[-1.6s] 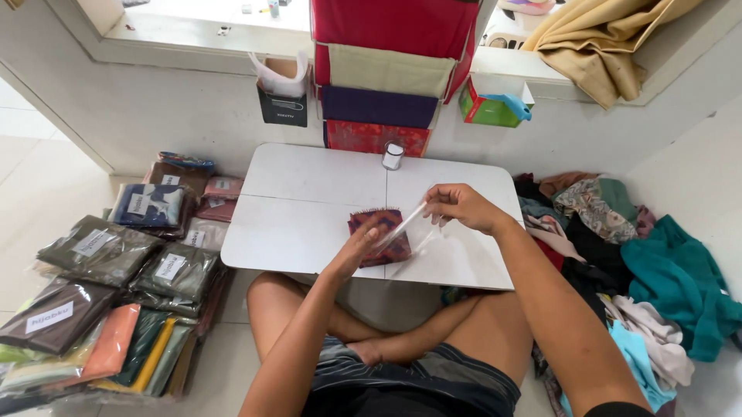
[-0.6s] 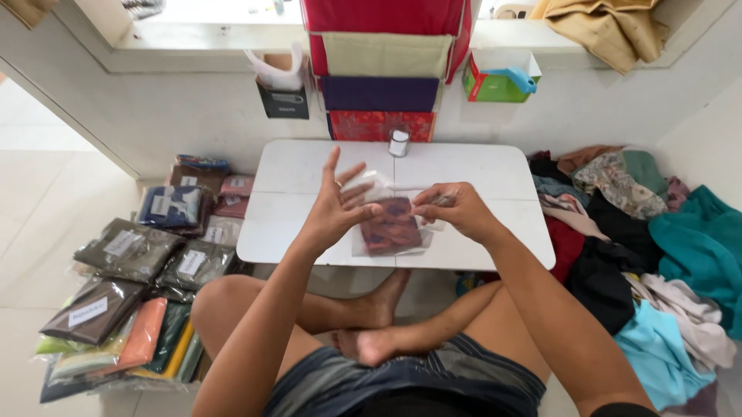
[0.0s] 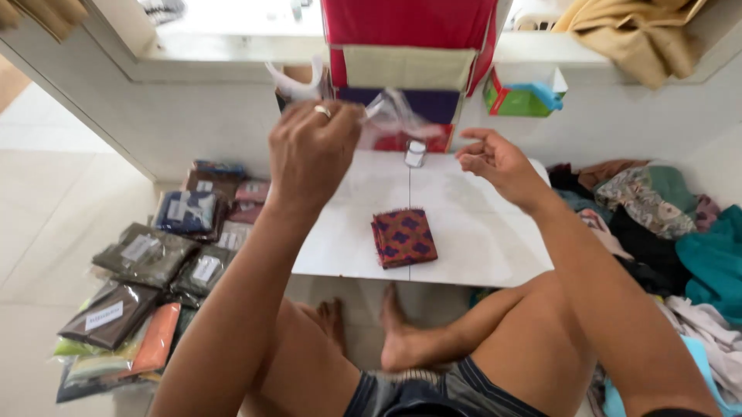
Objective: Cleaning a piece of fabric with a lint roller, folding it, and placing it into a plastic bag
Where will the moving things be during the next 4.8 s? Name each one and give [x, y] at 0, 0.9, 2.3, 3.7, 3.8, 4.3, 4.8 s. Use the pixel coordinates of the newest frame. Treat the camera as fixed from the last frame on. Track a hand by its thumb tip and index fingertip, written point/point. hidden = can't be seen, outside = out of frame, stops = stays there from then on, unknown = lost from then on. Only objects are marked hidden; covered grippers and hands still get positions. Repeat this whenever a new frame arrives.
red and purple patterned fabric: [403, 237] [451, 227] [411, 184] [415, 172] [413, 174] [410, 186] [418, 184]
clear plastic bag: [392, 120] [348, 203] [349, 176] stops
left hand: [352, 110]/[350, 118] [369, 240]/[365, 219] [396, 182]/[398, 168] [415, 176]/[403, 157] [419, 184]/[408, 163] [413, 189]/[408, 177] [413, 179]/[407, 170]
right hand: [460, 161]/[462, 133] [463, 228]/[471, 221] [426, 197]/[429, 174] [456, 191]/[423, 172] [408, 226]/[419, 162] [414, 210]/[415, 186] [431, 202]/[416, 183]

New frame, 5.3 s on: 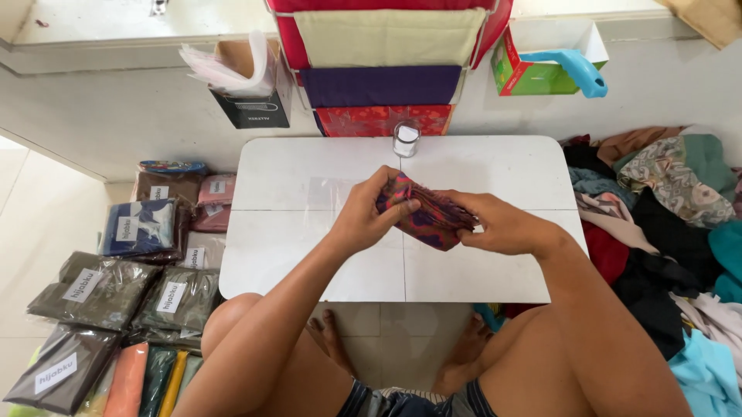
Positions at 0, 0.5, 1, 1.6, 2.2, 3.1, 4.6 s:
red and purple patterned fabric: [427, 213] [423, 202] [450, 210] [435, 225] [430, 220] [420, 215] [422, 210]
clear plastic bag: [330, 198] [330, 198] [357, 197] [360, 211] [359, 212] [365, 166] [374, 187]
left hand: [419, 206]/[409, 187] [416, 200]/[409, 174] [397, 230]/[400, 210] [395, 219]/[395, 218] [407, 211]/[411, 207] [360, 199]/[385, 190] [408, 211]/[401, 204]
right hand: [465, 235]/[429, 203] [416, 213]/[415, 179] [455, 212]/[451, 196] [438, 225]/[437, 209] [428, 227]/[430, 197] [420, 226]/[421, 194] [430, 193]/[436, 185]

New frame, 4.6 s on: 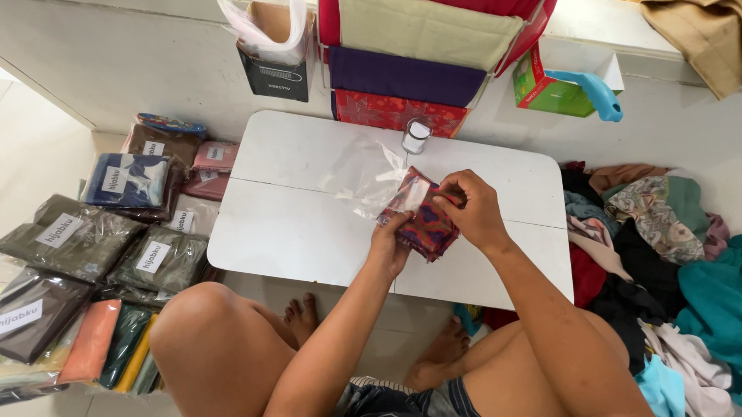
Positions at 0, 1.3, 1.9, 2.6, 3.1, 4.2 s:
red and purple patterned fabric: [422, 215] [392, 208] [390, 200] [448, 176] [429, 198] [422, 202]
clear plastic bag: [378, 185] [368, 188] [372, 184] [448, 174] [429, 194] [422, 202]
left hand: [406, 215]/[399, 207] [327, 192]/[378, 172] [334, 177]/[396, 169] [426, 199]/[391, 115] [409, 188]/[413, 168] [386, 188]/[380, 185]
right hand: [434, 199]/[442, 192] [395, 239]/[397, 206] [410, 276]/[421, 207] [494, 196]/[495, 171] [474, 181]/[473, 170] [465, 194]/[465, 191]

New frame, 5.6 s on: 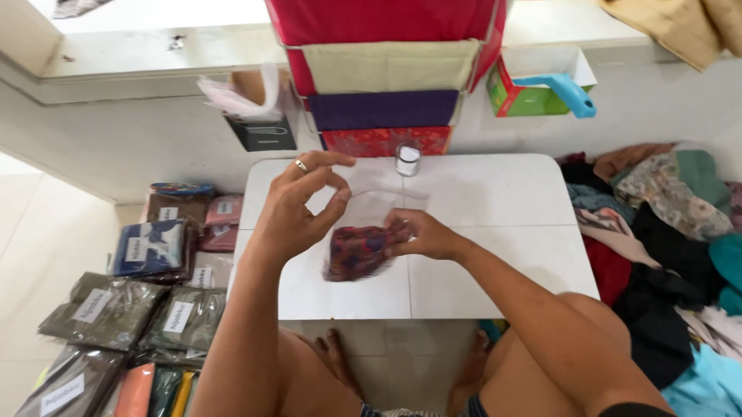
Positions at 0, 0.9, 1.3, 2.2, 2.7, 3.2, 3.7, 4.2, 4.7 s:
red and purple patterned fabric: [363, 250] [422, 173] [417, 205] [422, 211] [416, 214] [404, 238] [404, 249] [395, 249] [395, 249]
clear plastic bag: [376, 229] [428, 131] [433, 163] [432, 172] [429, 177] [413, 201] [423, 229] [421, 246] [421, 246]
left hand: [347, 193]/[347, 194] [415, 212]/[393, 177] [420, 217]/[401, 197] [408, 198]/[402, 199] [406, 191]/[413, 187] [401, 197]/[387, 179] [400, 264]/[392, 233] [398, 260]/[396, 242] [407, 243]/[411, 230]
right hand: [389, 255]/[385, 230] [428, 211]/[439, 200] [428, 222]/[433, 201] [448, 197]/[436, 185] [439, 202]/[431, 189] [424, 212]/[425, 193] [435, 231]/[476, 240] [435, 167]/[436, 163] [427, 155]/[426, 153]

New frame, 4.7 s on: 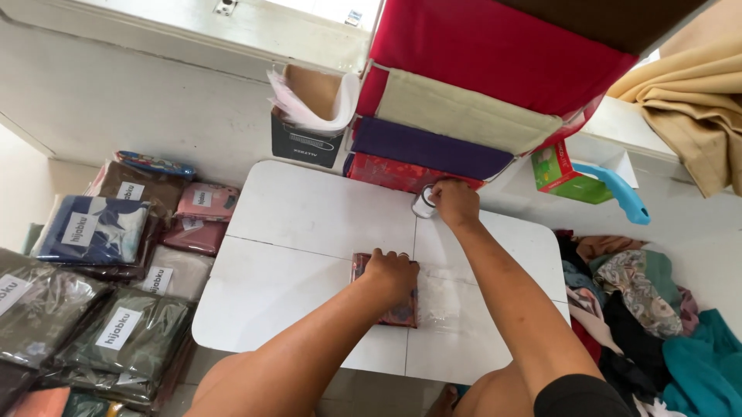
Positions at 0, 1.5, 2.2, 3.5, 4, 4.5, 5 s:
red and purple patterned fabric: [386, 291] [373, 293] [372, 295] [378, 292] [389, 284] [407, 296] [411, 294]
clear plastic bag: [417, 295] [411, 295] [410, 298] [407, 292] [419, 289] [437, 301] [441, 299]
white hijabku label card: hidden [460, 285] [457, 280] [429, 277] [424, 275] [432, 285] [430, 287]
left hand: [400, 287]/[405, 273] [367, 280]/[370, 257] [365, 283]/[367, 260] [387, 292]/[372, 267] [390, 284]/[389, 256] [410, 296]/[405, 268] [422, 289]/[414, 259]
right hand: [435, 198]/[433, 196] [462, 283]/[464, 279] [458, 276]/[456, 276] [428, 298]/[427, 276] [432, 288]/[433, 279] [441, 287]/[439, 287] [433, 297]/[441, 290]

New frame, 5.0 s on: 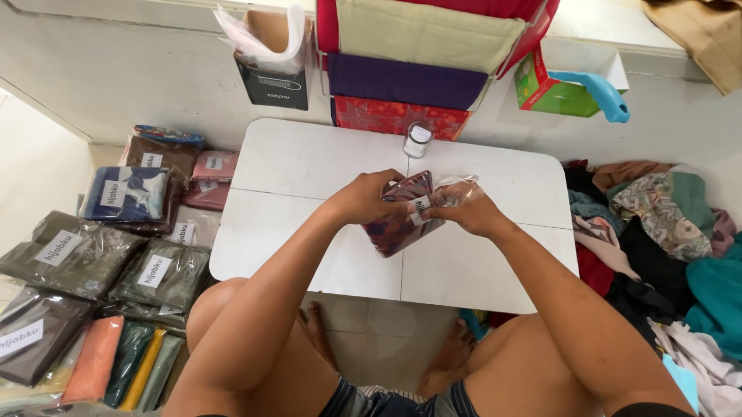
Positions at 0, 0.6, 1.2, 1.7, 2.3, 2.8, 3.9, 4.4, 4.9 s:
red and purple patterned fabric: [400, 215] [400, 214] [394, 205] [386, 203] [376, 201] [410, 196] [417, 206] stops
clear plastic bag: [419, 208] [418, 210] [428, 196] [420, 190] [413, 180] [414, 178] [420, 192] [416, 189] [415, 207]
white hijabku label card: [420, 210] [411, 218] [392, 214] [382, 211] [372, 206] [411, 211] [410, 217] [407, 225] [409, 225]
left hand: [409, 209]/[403, 186] [415, 204]/[408, 187] [387, 221]/[387, 193] [376, 214]/[376, 191] [364, 211]/[364, 192] [399, 218]/[399, 185] [389, 194]/[390, 187] [382, 193]/[368, 156] [393, 229]/[390, 188]
right hand: [423, 218]/[431, 212] [420, 219]/[422, 217] [478, 194]/[466, 179] [474, 219]/[467, 182] [485, 198]/[477, 181] [444, 204]/[441, 173] [455, 195]/[452, 189] [453, 202]/[465, 172] [434, 236]/[441, 203]

